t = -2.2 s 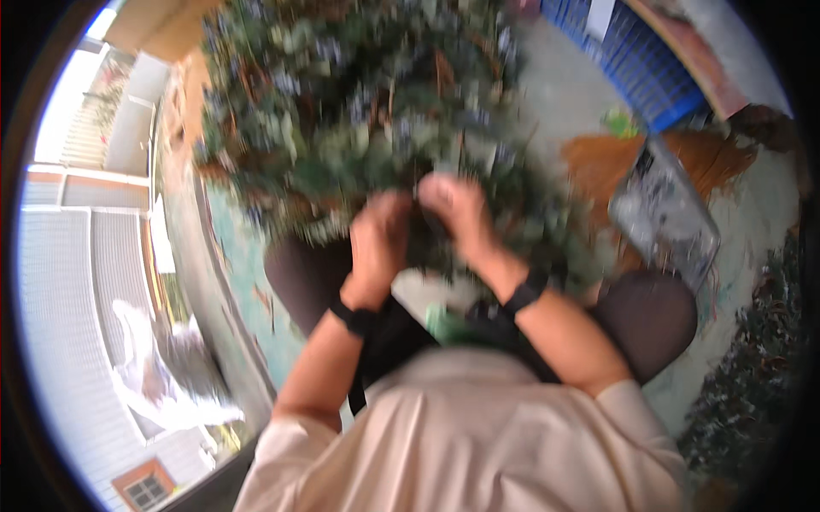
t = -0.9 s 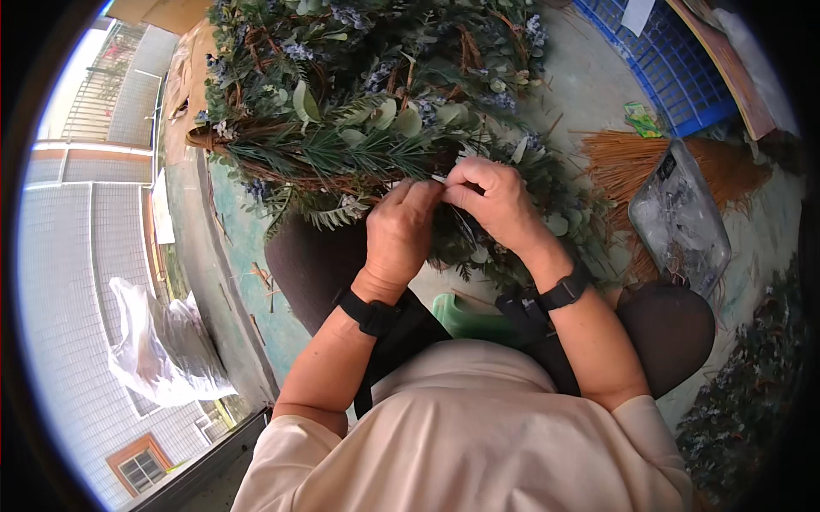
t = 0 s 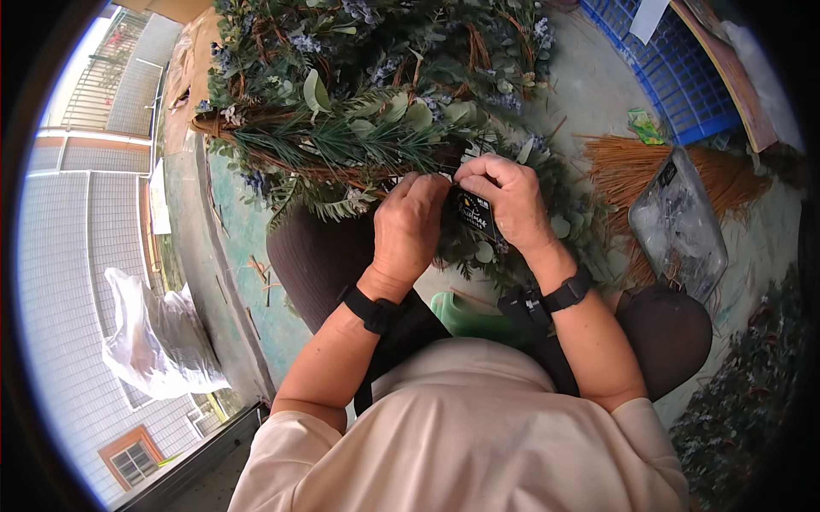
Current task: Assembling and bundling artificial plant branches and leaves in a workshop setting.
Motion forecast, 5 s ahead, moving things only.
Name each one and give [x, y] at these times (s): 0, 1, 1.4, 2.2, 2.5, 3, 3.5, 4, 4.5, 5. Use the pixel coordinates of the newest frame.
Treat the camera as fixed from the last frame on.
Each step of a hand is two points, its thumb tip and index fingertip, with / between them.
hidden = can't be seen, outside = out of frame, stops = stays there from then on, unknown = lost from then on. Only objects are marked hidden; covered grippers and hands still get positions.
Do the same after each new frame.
twig tree decoration with artificial greenery: [391, 159] [417, 163] [418, 160] [408, 166] [423, 171] [420, 171] [407, 162] [407, 171] [427, 163] [454, 143]
black Christmas label tag: [475, 212] [463, 217] [465, 219] [466, 224] [458, 225] [459, 225] [465, 217] [479, 208] [479, 201] [527, 168]
left hand: [436, 191]/[440, 185] [434, 196]/[437, 191] [435, 199]/[440, 197] [435, 200]/[440, 194] [429, 202]/[439, 193] [429, 199]/[437, 194] [433, 198]/[441, 189] [374, 233]/[384, 211] [256, 67]/[236, 64] [274, 24]/[273, 8]
right hand: [465, 181]/[463, 176] [455, 192]/[456, 188] [455, 194]/[455, 191] [458, 192]/[459, 192] [455, 192]/[455, 189] [452, 194]/[451, 189] [462, 192]/[462, 189] [477, 170]/[473, 170] [492, 201]/[498, 197] [560, 149]/[557, 149]

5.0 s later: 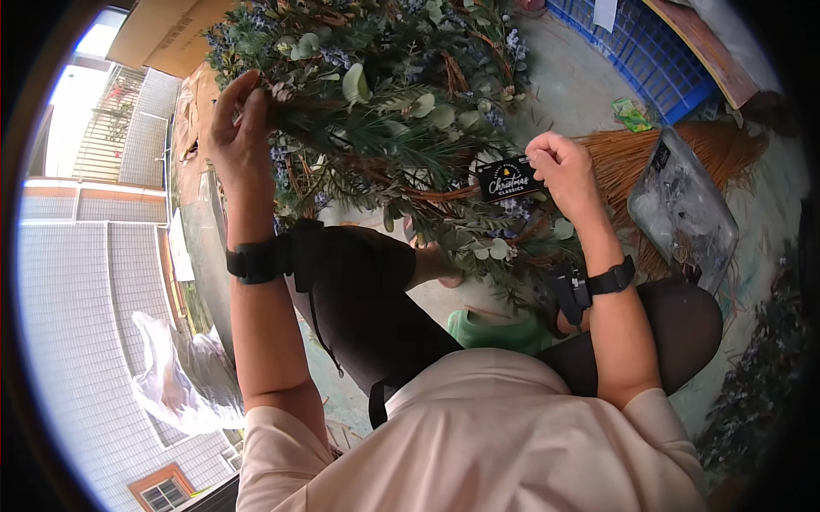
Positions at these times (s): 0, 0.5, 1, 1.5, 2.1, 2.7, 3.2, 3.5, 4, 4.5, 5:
twig tree decoration with artificial greenery: [429, 169] [463, 158] [505, 166] [509, 167] [509, 162] [510, 155] [498, 161] [501, 168] [501, 156] [510, 171] [461, 164]
black Christmas label tag: [507, 179] [570, 171] hidden hidden hidden hidden [592, 190] [594, 187] [562, 176] [533, 167] [507, 161]
left hand: [257, 90]/[254, 75] [336, 22]/[319, 11] [448, 7]/outside [484, 119]/[463, 97] [465, 127]/[452, 108] [449, 142]/[449, 122] [446, 166]/[452, 128] [442, 175]/[431, 143] [442, 179]/[430, 135] [409, 51]/[389, 22] [306, 66]/[317, 23]
right hand: [535, 155]/[532, 155] [491, 153]/[494, 135] [512, 129]/[536, 71] [521, 109]/[545, 52] [514, 106]/[534, 51] [510, 106]/[526, 51] [492, 117]/[517, 68] [501, 116]/[523, 65] [504, 104]/[529, 51] [503, 114]/[533, 59] [563, 118]/[555, 110]

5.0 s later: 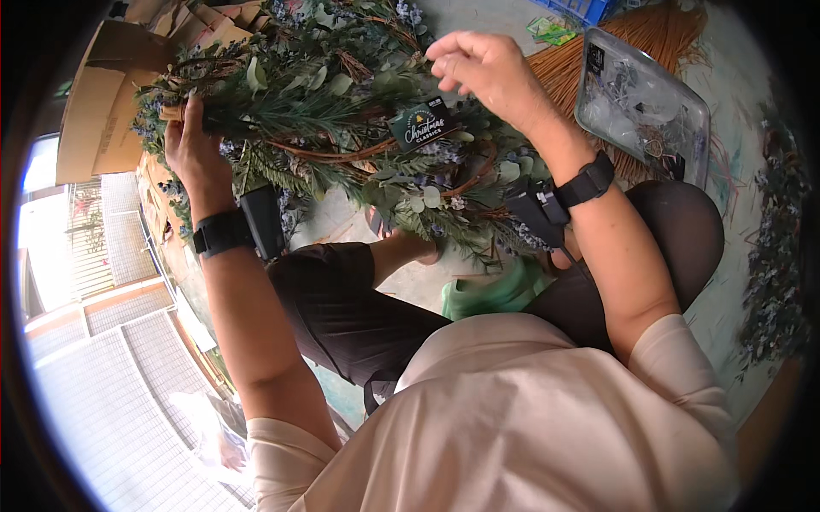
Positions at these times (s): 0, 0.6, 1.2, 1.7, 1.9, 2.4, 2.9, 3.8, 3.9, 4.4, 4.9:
twig tree decoration with artificial greenery: [378, 147] [358, 148] [361, 144] [378, 139] [377, 137] [381, 139] [386, 138] [390, 132] [392, 127] [409, 125] [410, 132]
black Christmas label tag: [420, 125] [425, 122] [437, 124] [457, 124] [453, 120] [457, 120] [464, 114] [465, 121] [453, 116] stops
left hand: [210, 126]/[200, 89] [199, 98]/[197, 100] [204, 84]/[202, 96] [232, 51]/[221, 72] [231, 51]/[218, 72] [240, 43]/[220, 66] [242, 43]/[219, 66] [275, 53]/[241, 66] [286, 47]/[247, 58] [303, 42]/[264, 51] [301, 41]/[259, 50]
right hand: [439, 62]/[432, 59] [401, 174]/[406, 170] [397, 173]/[401, 159] [423, 173]/[417, 168] [426, 169]/[419, 161] [429, 164]/[428, 162] [423, 160]/[426, 160] [419, 158]/[432, 161] [428, 155]/[443, 153] [447, 152]/[465, 146] [453, 158]/[461, 149]

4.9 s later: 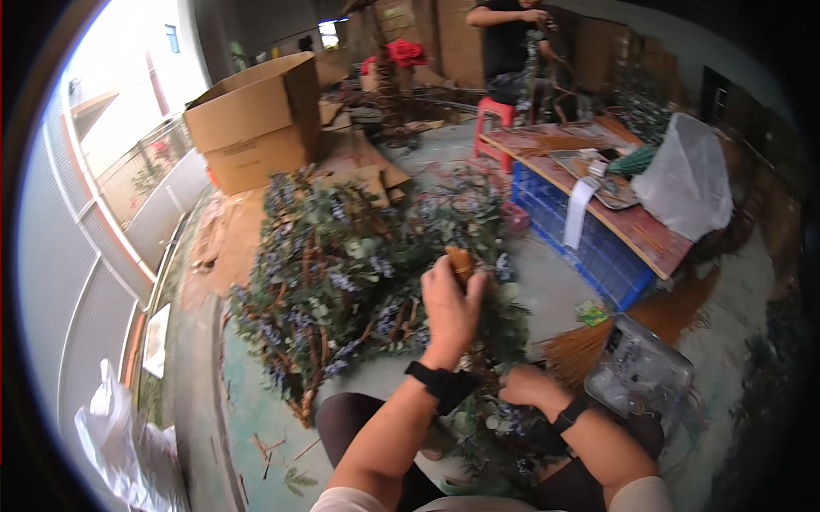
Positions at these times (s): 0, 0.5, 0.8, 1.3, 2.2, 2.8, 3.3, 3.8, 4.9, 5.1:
twig tree decoration with artificial greenery: [493, 365] [491, 355] [486, 354] [484, 354] [469, 355] [465, 360] [452, 366] [447, 367] [440, 358] [439, 358]
black Christmas label tag: [535, 368] [537, 369] [533, 368] [525, 367] [509, 360] [486, 368] [461, 362] [461, 362] [485, 357] [485, 357]
left hand: [478, 275]/[450, 259] [470, 282]/[441, 262] [465, 267]/[438, 250] [455, 251]/[428, 247] [411, 250]/[394, 252] [369, 279]/[373, 242] [345, 276]/[349, 239] [337, 277]/[347, 241] [359, 264]/[358, 275] [360, 263]/[359, 273]
right hand: [500, 391]/[506, 387] [498, 388]/[507, 391] [493, 396]/[493, 395] [502, 382]/[497, 392] [492, 384]/[497, 392] [535, 346]/[530, 358] [530, 370]/[526, 375] [500, 445]/[497, 444] [497, 438]/[493, 437] [498, 436]/[495, 436]

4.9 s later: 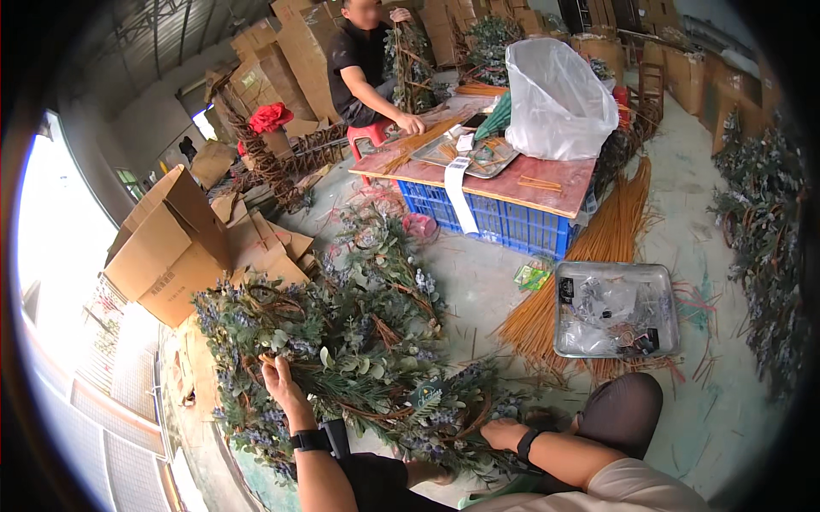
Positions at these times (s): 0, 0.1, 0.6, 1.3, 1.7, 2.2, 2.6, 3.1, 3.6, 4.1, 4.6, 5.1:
twig tree decoration with artificial greenery: [391, 399] [390, 400] [394, 401] [399, 397] [402, 401] [397, 391] [400, 397] [394, 395] [373, 392] [374, 402] [369, 402] [363, 399]
black Christmas label tag: [428, 381] [427, 382] [429, 383] [431, 388] [432, 392] [433, 389] [428, 392] [421, 395] [403, 393] [411, 399] stops
left hand: [276, 357]/[282, 365] [276, 355]/[282, 363] [278, 355]/[282, 361] [279, 352]/[285, 357] [282, 353]/[285, 356] [286, 352]/[288, 351] [288, 350]/[292, 354] [276, 355]/[276, 351] [248, 372]/[253, 357] [254, 379]/[249, 364] [240, 378]/[249, 369] [236, 374]/[246, 365]
right hand: [495, 437]/[492, 437] [494, 435]/[493, 435] [496, 436]/[495, 435] [497, 436]/[496, 435] [498, 436]/[497, 437] [499, 434]/[498, 434] [505, 433]/[495, 431] [492, 422]/[485, 419] [485, 426]/[479, 425] [463, 407]/[466, 409] [419, 394]/[424, 390] [410, 372]/[415, 373]

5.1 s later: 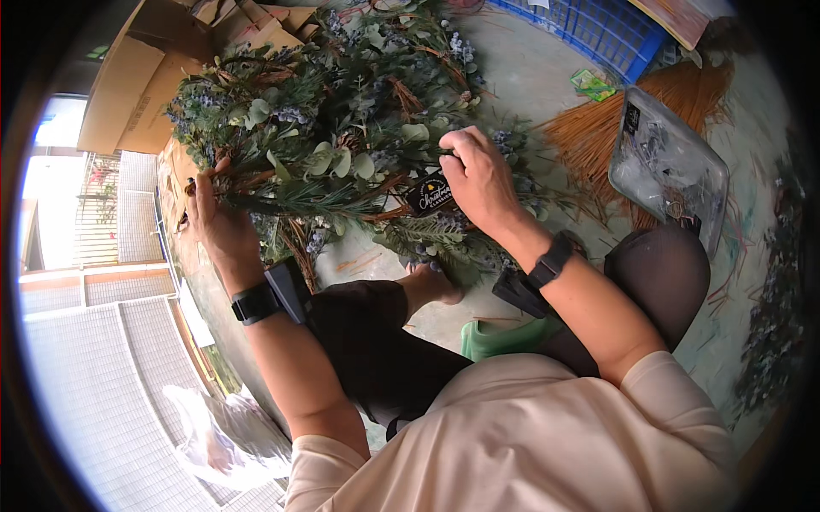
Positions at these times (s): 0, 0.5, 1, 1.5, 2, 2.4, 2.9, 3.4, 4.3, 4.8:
twig tree decoration with artificial greenery: [372, 189] [395, 183] [390, 189] [385, 199] [388, 194] [383, 195] [386, 198] [387, 192] [401, 171] [403, 170]
black Christmas label tag: [429, 195] [448, 190] [424, 196] [408, 217] [401, 204] [396, 210] [397, 208] [410, 210] [436, 197] [441, 197]
left hand: [195, 181]/[209, 164] [219, 159]/[229, 144] [192, 182]/[212, 166] [187, 196]/[206, 180] [190, 193]/[211, 185] [188, 192]/[207, 182] [191, 193]/[213, 181] [200, 181]/[215, 172] [235, 144]/[243, 145] [249, 120]/[255, 125]
right hand: [445, 154]/[452, 156] [423, 243]/[418, 228] [479, 157]/[474, 163] [464, 229]/[460, 216] [530, 182]/[526, 177] [519, 214]/[509, 198] [504, 222]/[498, 214] [487, 238]/[487, 231] [497, 221]/[495, 214] [497, 227]/[498, 224]

